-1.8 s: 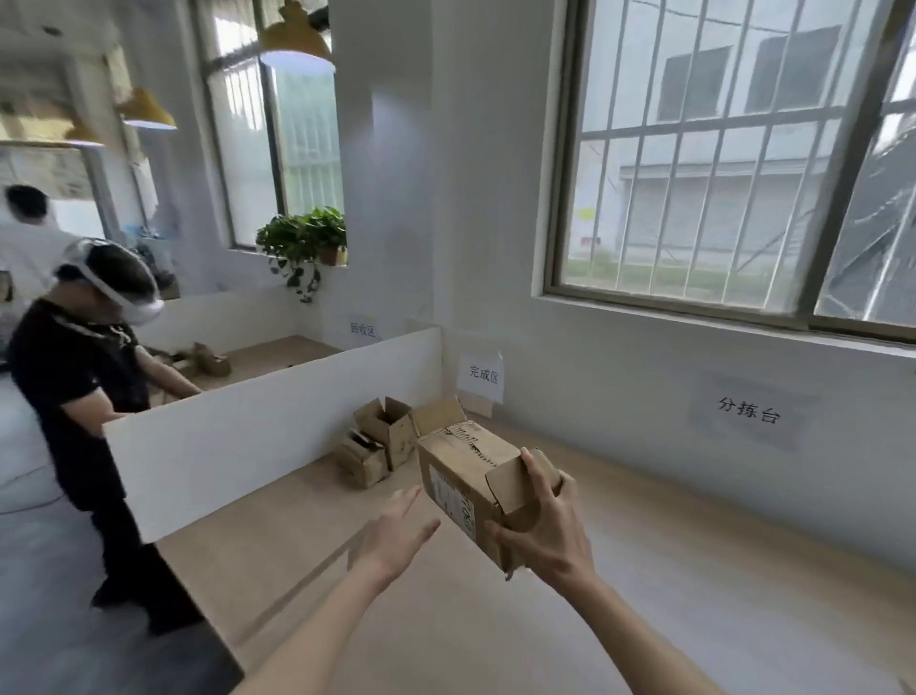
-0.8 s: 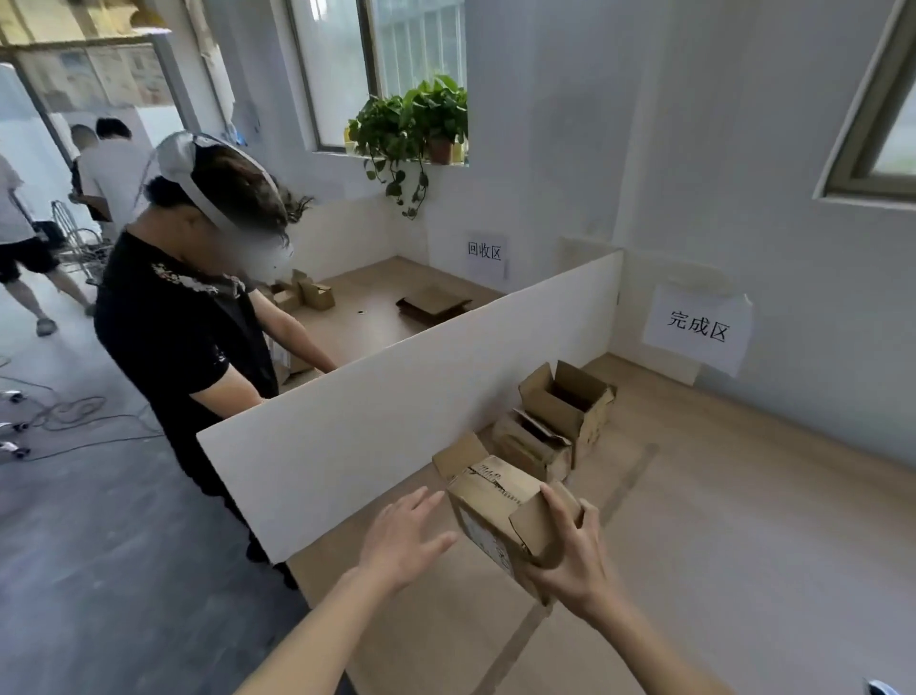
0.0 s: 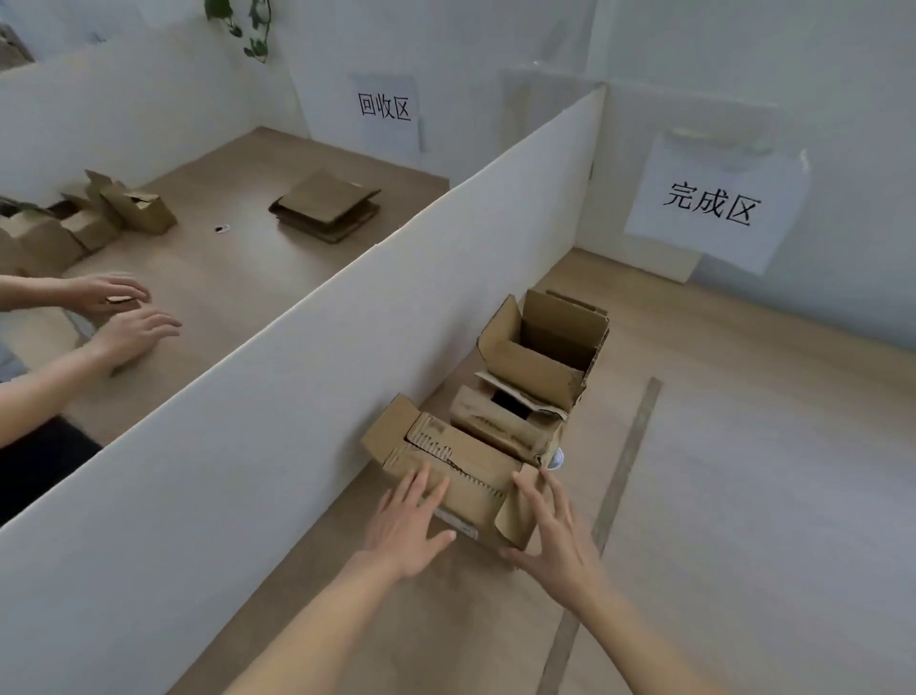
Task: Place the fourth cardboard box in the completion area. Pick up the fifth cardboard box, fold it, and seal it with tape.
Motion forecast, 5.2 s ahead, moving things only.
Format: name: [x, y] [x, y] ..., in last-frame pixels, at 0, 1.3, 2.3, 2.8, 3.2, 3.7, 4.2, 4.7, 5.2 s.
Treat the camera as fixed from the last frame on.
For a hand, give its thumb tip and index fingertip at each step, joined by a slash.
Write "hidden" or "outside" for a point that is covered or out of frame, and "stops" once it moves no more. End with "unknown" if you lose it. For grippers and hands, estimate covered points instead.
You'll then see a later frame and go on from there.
long cardboard box with black lettering: [455, 476] [457, 424] stops

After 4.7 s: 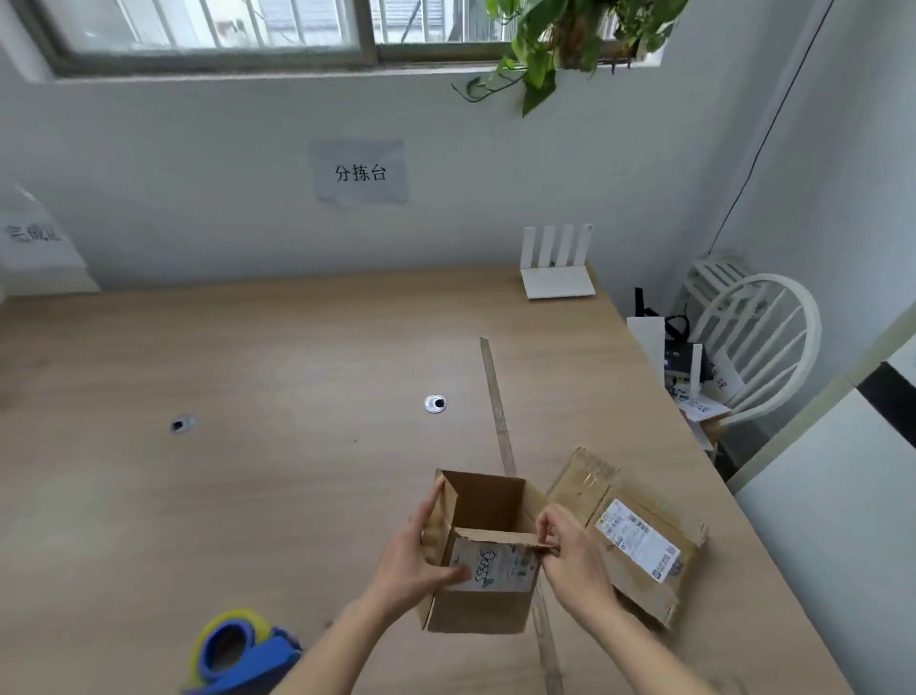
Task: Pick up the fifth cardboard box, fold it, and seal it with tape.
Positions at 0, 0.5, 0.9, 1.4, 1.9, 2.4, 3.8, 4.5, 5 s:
small cardboard box with handwritten white label: [484, 552] [447, 608] [443, 624] [445, 616] [446, 612] [447, 615] [428, 623] [501, 604] [501, 604]
blue tape dispenser with yellow roll: [245, 658] [245, 658] [245, 658] [245, 658] [245, 658] [245, 658] [307, 625] [425, 608] [411, 609]
left hand: [476, 576]/[446, 477] [424, 644]/[398, 549] [433, 688]/[396, 584] [425, 636]/[401, 580] [433, 651]/[411, 586] [438, 626]/[408, 563] [313, 645]/[311, 600] [453, 602]/[456, 571] [450, 600]/[432, 572]
right hand: [553, 556]/[542, 545] [506, 629]/[498, 630] [450, 655]/[467, 624] [463, 630]/[478, 543] [467, 641]/[479, 579] [470, 616]/[478, 558] [459, 619]/[468, 573] [463, 579]/[447, 581] [487, 576]/[482, 586]

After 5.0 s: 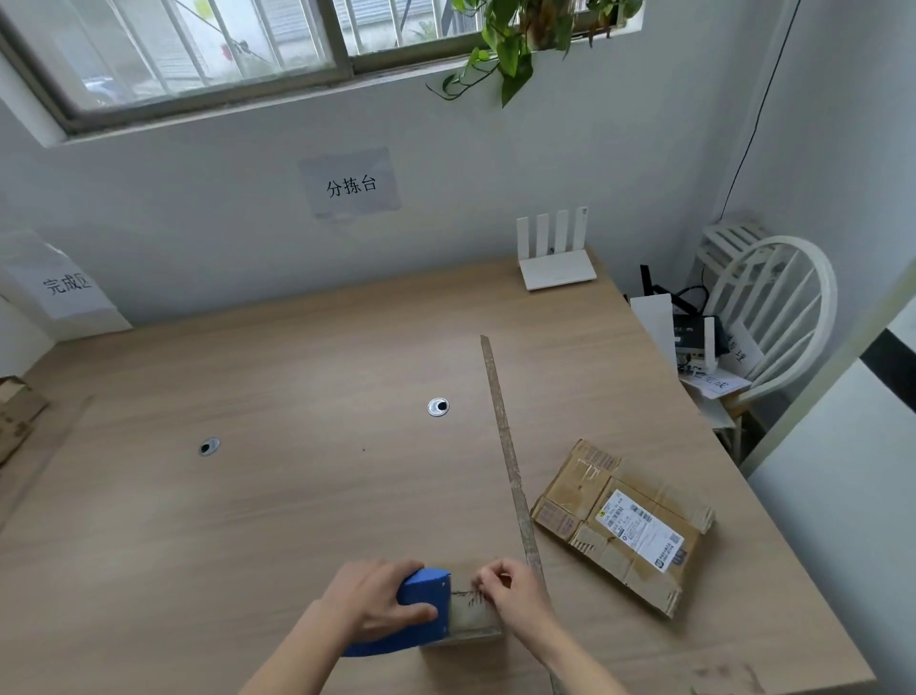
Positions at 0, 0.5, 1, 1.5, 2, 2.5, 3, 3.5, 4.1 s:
small cardboard box with handwritten white label: [471, 610] [471, 610] [471, 610] [468, 595] [444, 585] [436, 584] [436, 581] [433, 585] [412, 570]
blue tape dispenser with yellow roll: [405, 610] [424, 589] [427, 587] [426, 588] [341, 609] [362, 599] [341, 603] [332, 611] [338, 606]
left hand: [436, 602]/[425, 575] [458, 584]/[428, 570] [465, 581]/[433, 569] [465, 580]/[436, 567] [378, 595]/[357, 595] [392, 590]/[374, 581] [371, 598]/[352, 563] [426, 557]/[418, 537] [372, 596]/[356, 564]
right hand: [478, 576]/[474, 586] [509, 582]/[504, 595] [508, 591]/[512, 594] [484, 558]/[509, 532] [480, 561]/[505, 541] [479, 561]/[502, 538] [485, 555]/[507, 539] [470, 594]/[506, 543] [418, 604]/[440, 547]

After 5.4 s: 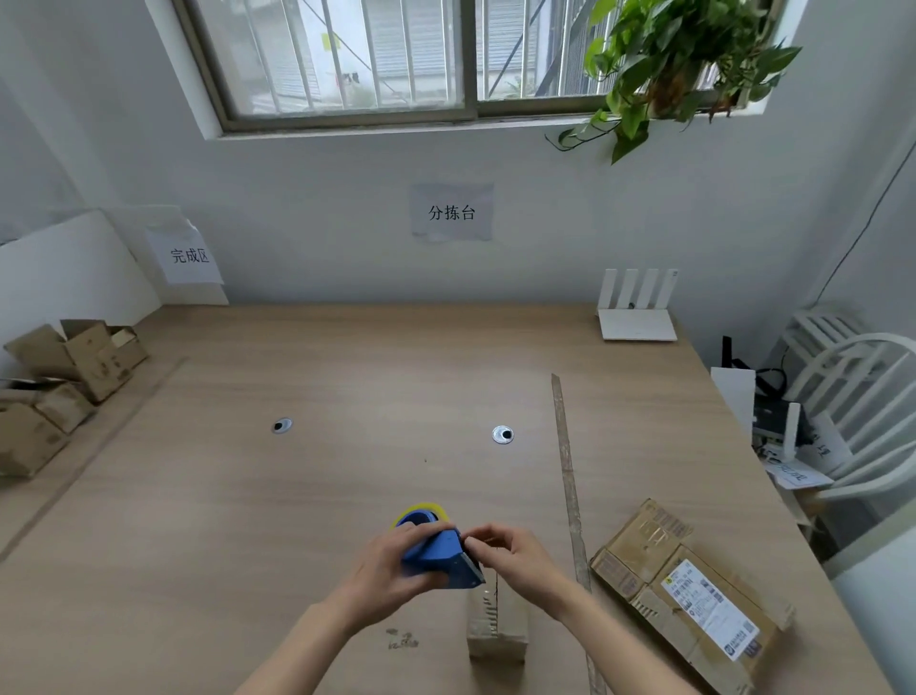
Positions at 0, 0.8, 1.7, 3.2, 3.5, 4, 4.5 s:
small cardboard box with handwritten white label: [497, 616] [497, 616] [497, 616] [497, 616] [494, 574] [486, 578] [485, 579]
blue tape dispenser with yellow roll: [437, 550] [410, 610] [424, 589] [430, 616] [435, 616] [418, 617] [423, 617]
left hand: [449, 576]/[455, 526] [435, 601]/[442, 562] [438, 583]/[449, 543] [453, 604]/[449, 578] [458, 605]/[454, 576] [441, 606]/[434, 584] [437, 609]/[430, 578]
right hand: [468, 543]/[461, 543] [595, 589]/[587, 600] [482, 577]/[493, 560] [529, 635]/[542, 616] [482, 606]/[520, 562] [485, 607]/[520, 555] [466, 632]/[524, 564]

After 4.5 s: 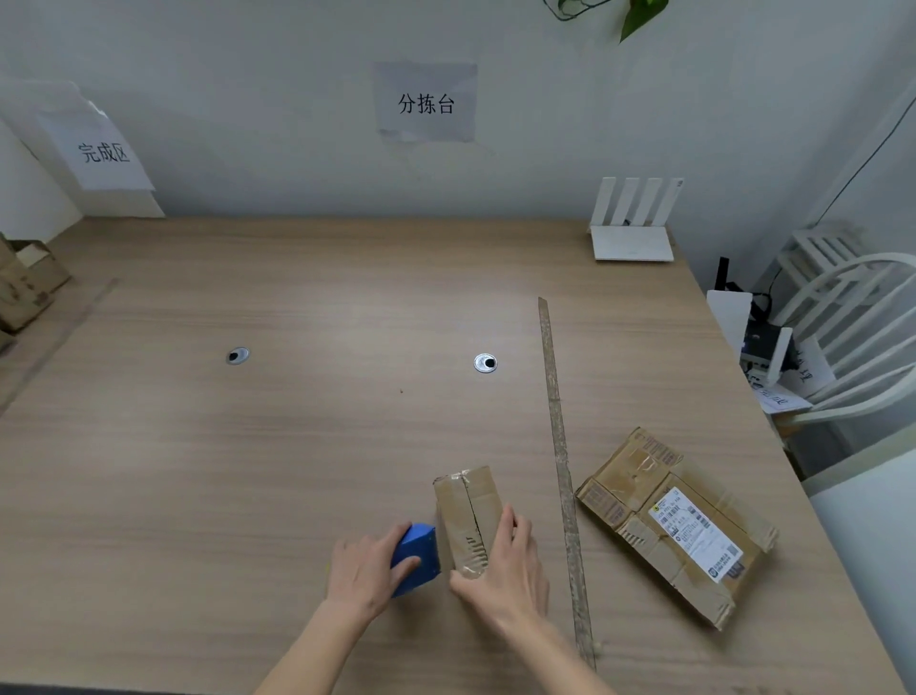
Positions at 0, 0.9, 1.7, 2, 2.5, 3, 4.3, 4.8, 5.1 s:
small cardboard box with handwritten white label: [469, 522] [498, 509] [492, 512] [492, 512] [492, 512] [492, 512] [500, 505] [502, 511] [505, 512]
blue tape dispenser with yellow roll: [401, 562] [356, 567] [397, 559] [407, 535] [388, 553] [409, 541] [417, 556] [403, 549] [393, 553]
left hand: [416, 550]/[408, 517] [491, 541]/[487, 500] [409, 563]/[408, 529] [429, 541]/[423, 495] [424, 535]/[419, 499] [444, 522]/[431, 502] [446, 538]/[436, 508] [425, 557]/[422, 512] [446, 534]/[439, 501]
right hand: [449, 575]/[511, 501] [511, 532]/[509, 484] [482, 517]/[482, 475] [442, 505]/[441, 483] [545, 528]/[543, 532] [545, 538]/[545, 540] [482, 548]/[542, 480] [530, 505]/[545, 485] [535, 509]/[539, 494]

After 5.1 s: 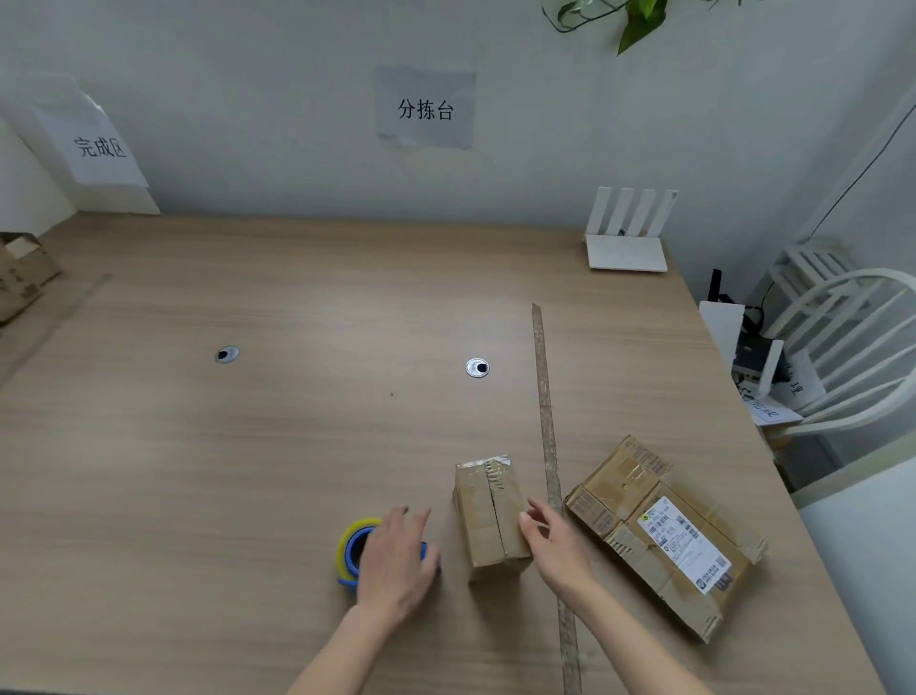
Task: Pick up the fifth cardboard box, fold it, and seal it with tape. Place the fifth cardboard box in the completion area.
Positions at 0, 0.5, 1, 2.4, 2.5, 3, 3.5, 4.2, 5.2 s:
small cardboard box with handwritten white label: [491, 517] [502, 462] [505, 429] [490, 524] [490, 524] [490, 524] [490, 524] [490, 524] [477, 524]
blue tape dispenser with yellow roll: [375, 556] [395, 570] [395, 570] [380, 552] [371, 544] [362, 575] [394, 595] [421, 592] [382, 567]
left hand: [431, 538]/[425, 504] [493, 457]/[474, 424] [495, 442]/[471, 385] [397, 579]/[398, 529] [391, 571]/[391, 518] [392, 560]/[392, 522] [422, 572]/[415, 550] [447, 569]/[427, 561] [413, 570]/[398, 527]
right hand: [521, 514]/[526, 500] [512, 475]/[522, 438] [529, 440]/[528, 403] [451, 514]/[446, 472] [424, 520]/[425, 480] [514, 515]/[512, 517] [557, 540]/[555, 541] [529, 520]/[551, 480] [459, 571]/[512, 491]

